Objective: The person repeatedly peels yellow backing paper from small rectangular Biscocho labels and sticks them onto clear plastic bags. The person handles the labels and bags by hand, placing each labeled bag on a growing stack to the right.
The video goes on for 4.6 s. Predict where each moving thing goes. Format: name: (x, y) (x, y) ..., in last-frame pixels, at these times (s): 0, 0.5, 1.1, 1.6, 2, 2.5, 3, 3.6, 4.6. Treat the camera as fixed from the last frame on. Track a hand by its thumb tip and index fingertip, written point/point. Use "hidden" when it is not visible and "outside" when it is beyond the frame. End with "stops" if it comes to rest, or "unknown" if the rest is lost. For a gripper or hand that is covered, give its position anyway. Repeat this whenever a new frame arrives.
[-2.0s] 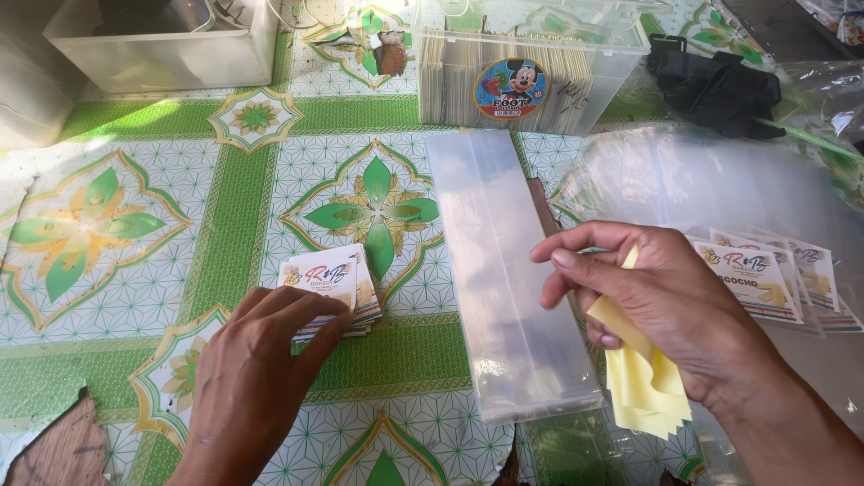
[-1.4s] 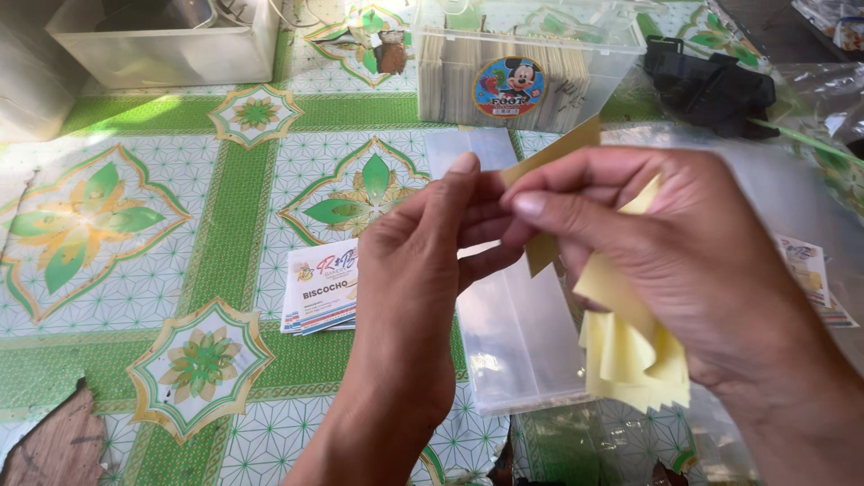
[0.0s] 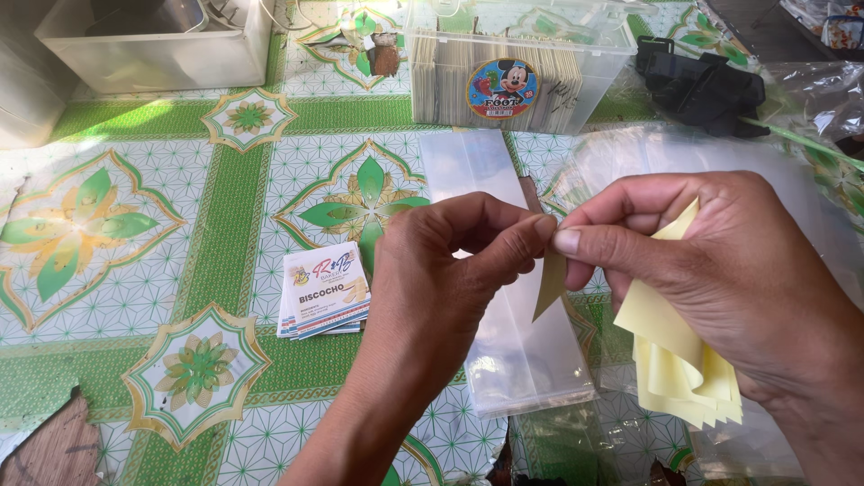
Biscocho label: (549, 273) (542, 280) (558, 288) (534, 231) (473, 208) (529, 222) (645, 149) (710, 125) (509, 226)
bunch of yellow backing papers: (678, 337) (652, 333) (649, 335) (595, 320) (716, 273) (623, 348) (773, 283) (774, 274) (647, 336)
yellow backing sheet: hidden hidden hidden hidden hidden (534, 265) (534, 265) (537, 238) (427, 311)
left hand: (542, 222)/(543, 235) (535, 224)/(540, 249) (529, 221)/(537, 242) (504, 202)/(524, 225) (422, 195)/(442, 217) (501, 242)/(488, 251) (583, 224)/(538, 172) (484, 184)/(481, 183) (454, 207)/(460, 230)
right hand: (567, 245)/(569, 248) (556, 233)/(554, 240) (555, 244)/(557, 249) (548, 197)/(555, 223) (729, 154)/(746, 167) (564, 236)/(568, 255) (710, 158)/(732, 204) (749, 143)/(729, 164) (565, 231)/(564, 248)

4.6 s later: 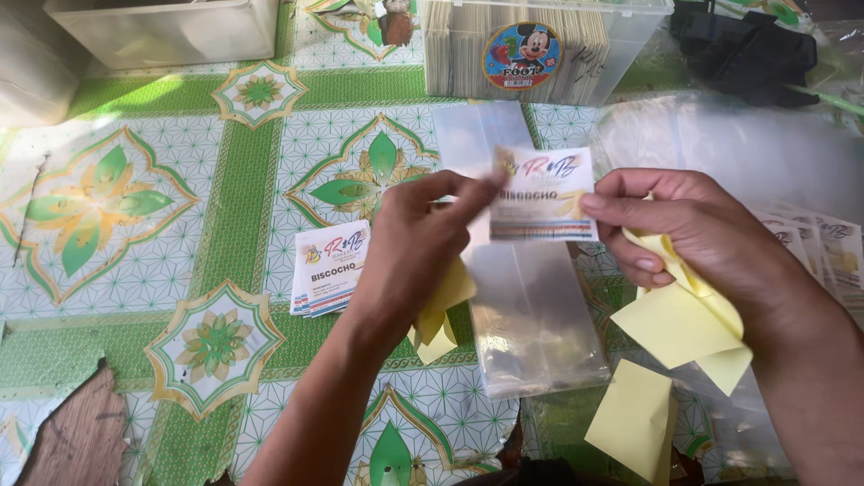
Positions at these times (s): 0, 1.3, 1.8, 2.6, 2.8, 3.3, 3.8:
Biscocho label: (543, 194) (549, 245) (792, 268) stops
clear plastic bag: (520, 254) (533, 249) (785, 272) stops
bunch of yellow backing papers: (682, 317) (637, 328) (618, 289) (562, 175) (536, 159) (458, 174) (604, 236)
yellow backing sheet: (435, 340) (446, 363) (447, 265) hidden hidden hidden hidden
left hand: (480, 178)/(485, 203) (474, 266)/(455, 223) (441, 294)/(420, 264) (616, 135)/(553, 163) (511, 114)/(541, 122) (465, 140)/(514, 99) (487, 172)/(611, 192)
right hand: (597, 206)/(595, 223) (598, 248)/(599, 249) outside (580, 125)/(547, 179) (563, 98)/(504, 110) (455, 202)/(429, 129) (561, 173)/(562, 171)

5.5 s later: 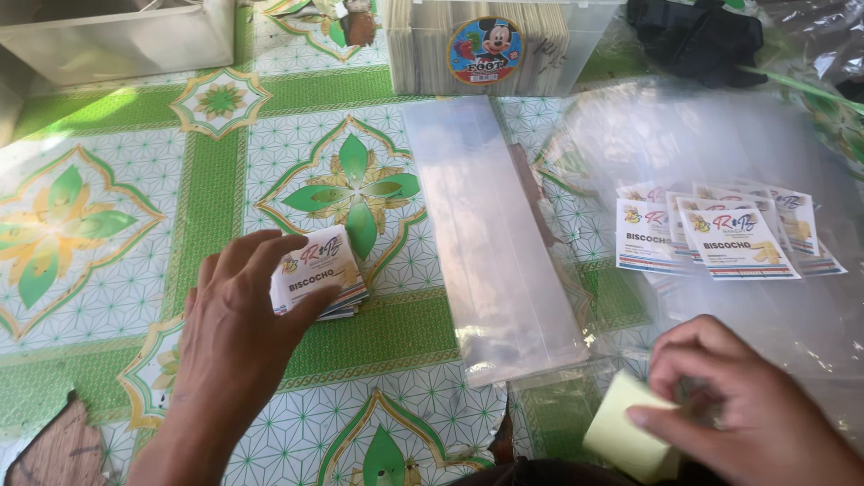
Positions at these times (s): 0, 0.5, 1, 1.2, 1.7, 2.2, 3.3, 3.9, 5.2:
Biscocho label: (319, 271) (331, 258) (419, 160) (518, 175) (503, 214) (513, 220) (465, 231) (507, 171) (517, 241)
bunch of yellow backing papers: hidden hidden hidden hidden hidden hidden (493, 209) (628, 268) hidden
left hand: (330, 291)/(302, 242) (356, 287)/(346, 266) (364, 167)/(362, 151) (453, 170)/(470, 171) (472, 197)/(488, 207) (492, 205)/(494, 213) (435, 196)/(457, 214) (511, 201)/(495, 205) (494, 247)/(468, 236)
right hand: (639, 411)/(661, 393) (804, 319)/(825, 323) unknown

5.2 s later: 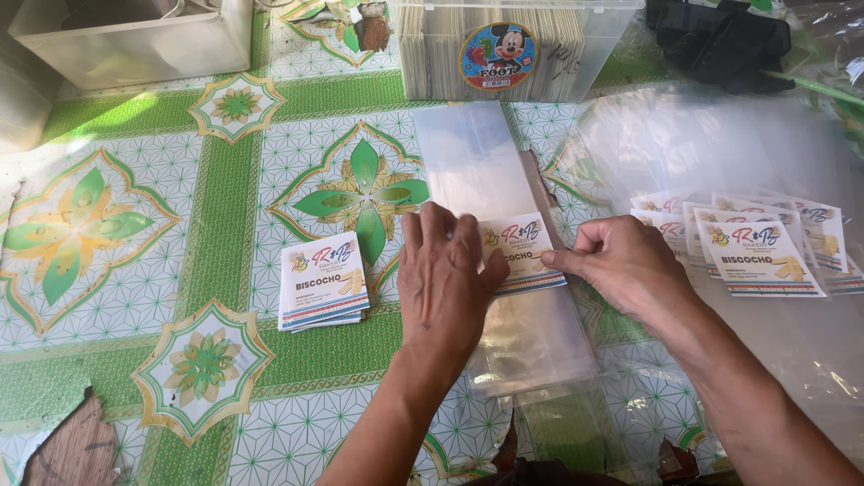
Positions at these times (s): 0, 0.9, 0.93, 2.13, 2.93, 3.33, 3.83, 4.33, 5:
Biscocho label: (520, 252) (780, 270) stops
Biscocho label: (323, 277) (323, 274) (321, 275) (501, 275) (462, 234) (474, 201) (498, 216) (504, 255) (500, 259)
clear plastic bag: (505, 250) (770, 274) stops
bunch of yellow backing papers: hidden hidden hidden (606, 272) (609, 302) (638, 203) (620, 254) (577, 258) (576, 254)
left hand: (499, 257)/(473, 245) (359, 303)/(346, 285) (352, 298)/(341, 284) (483, 243)/(486, 251) (432, 207)/(455, 225) (414, 202)/(442, 214) (526, 241)/(503, 232) (476, 253)/(460, 257) (473, 263)/(448, 241)

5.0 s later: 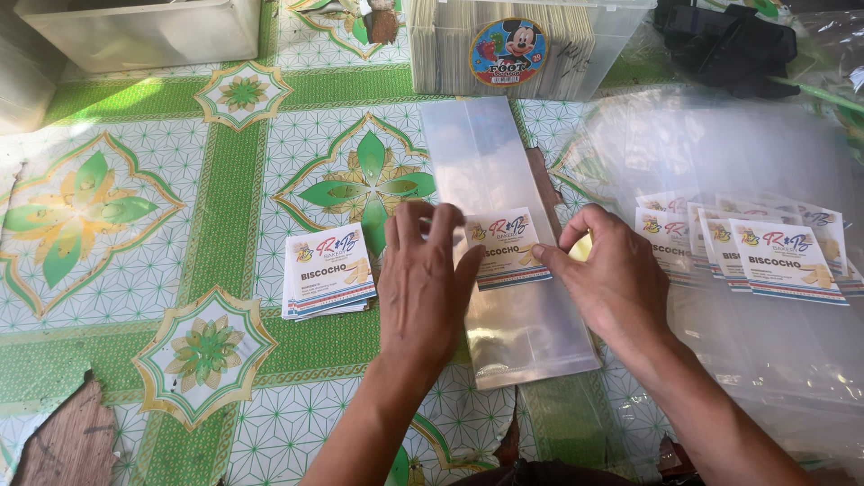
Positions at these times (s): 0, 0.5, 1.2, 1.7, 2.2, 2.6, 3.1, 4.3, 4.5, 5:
Biscocho label: (508, 248) (623, 237) (693, 246) (794, 259) stops
Biscocho label: (328, 266) (328, 266) (343, 279) (327, 275) (531, 271) (534, 279) (527, 288) (543, 295) (544, 294) (524, 237)
clear plastic bag: (508, 243) (613, 243) (780, 268) stops
bunch of yellow backing papers: (582, 247) (745, 227) (719, 219) (629, 248) (608, 248) (621, 256) (605, 237) (601, 242) (612, 253) (592, 280)
left hand: (478, 253)/(454, 231) (409, 290)/(380, 215) (364, 293)/(353, 280) (350, 294)/(350, 280) (474, 234)/(510, 239) (493, 230)/(519, 246) (505, 242)/(505, 242) (512, 250)/(521, 270) (519, 242)/(529, 257) (489, 220)/(510, 237)
right hand: (535, 249)/(570, 249) (677, 237)/(674, 229) (650, 234)/(652, 224) (557, 258)/(560, 259) (523, 240)/(515, 232) (532, 245)/(527, 236) (523, 258)/(521, 255) (528, 260)/(521, 260) (536, 262)/(529, 262) (535, 222)/(546, 232)

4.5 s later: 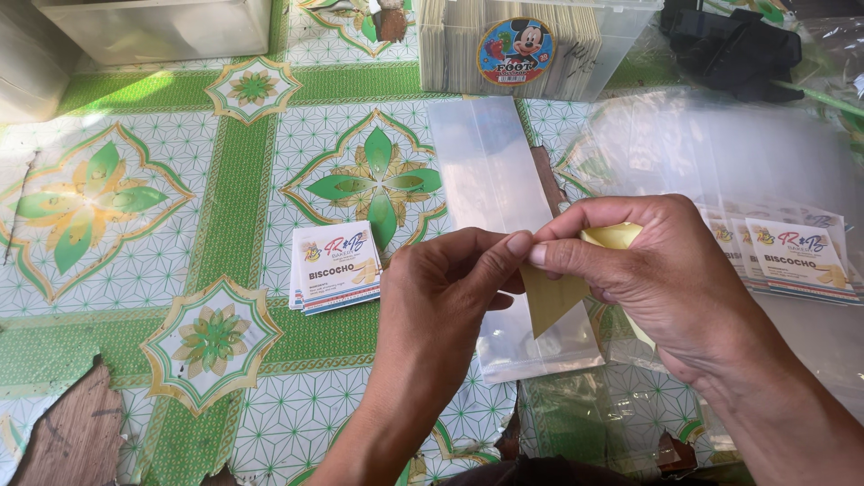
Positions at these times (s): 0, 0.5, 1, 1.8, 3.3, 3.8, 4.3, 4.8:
Biscocho label: (551, 286) (532, 229) (479, 189) (520, 241) (794, 247) stops
Biscocho label: (340, 263) (340, 263) (340, 263) (340, 263) (338, 260) (508, 219) (518, 263) (522, 269)
clear plastic bag: (512, 239) (512, 239) (512, 239) (512, 239) (776, 263) (785, 259) stops
bunch of yellow backing papers: (617, 250) (596, 276) (641, 265) (583, 253) hidden (578, 244) (593, 235) (587, 230)
left hand: (526, 236)/(535, 252) (497, 214)/(517, 232) (477, 204)/(473, 213) (489, 236)/(475, 241) (346, 281)/(342, 273) (454, 216)/(471, 217) (485, 218)/(502, 237) (493, 220)/(500, 238)
right hand: (542, 257)/(534, 257) (542, 217)/(552, 228) (623, 171)/(604, 207) (550, 247)/(559, 264) (766, 259)/(773, 247) (504, 229)/(499, 230) (515, 237)/(513, 229) (513, 237)/(507, 232)

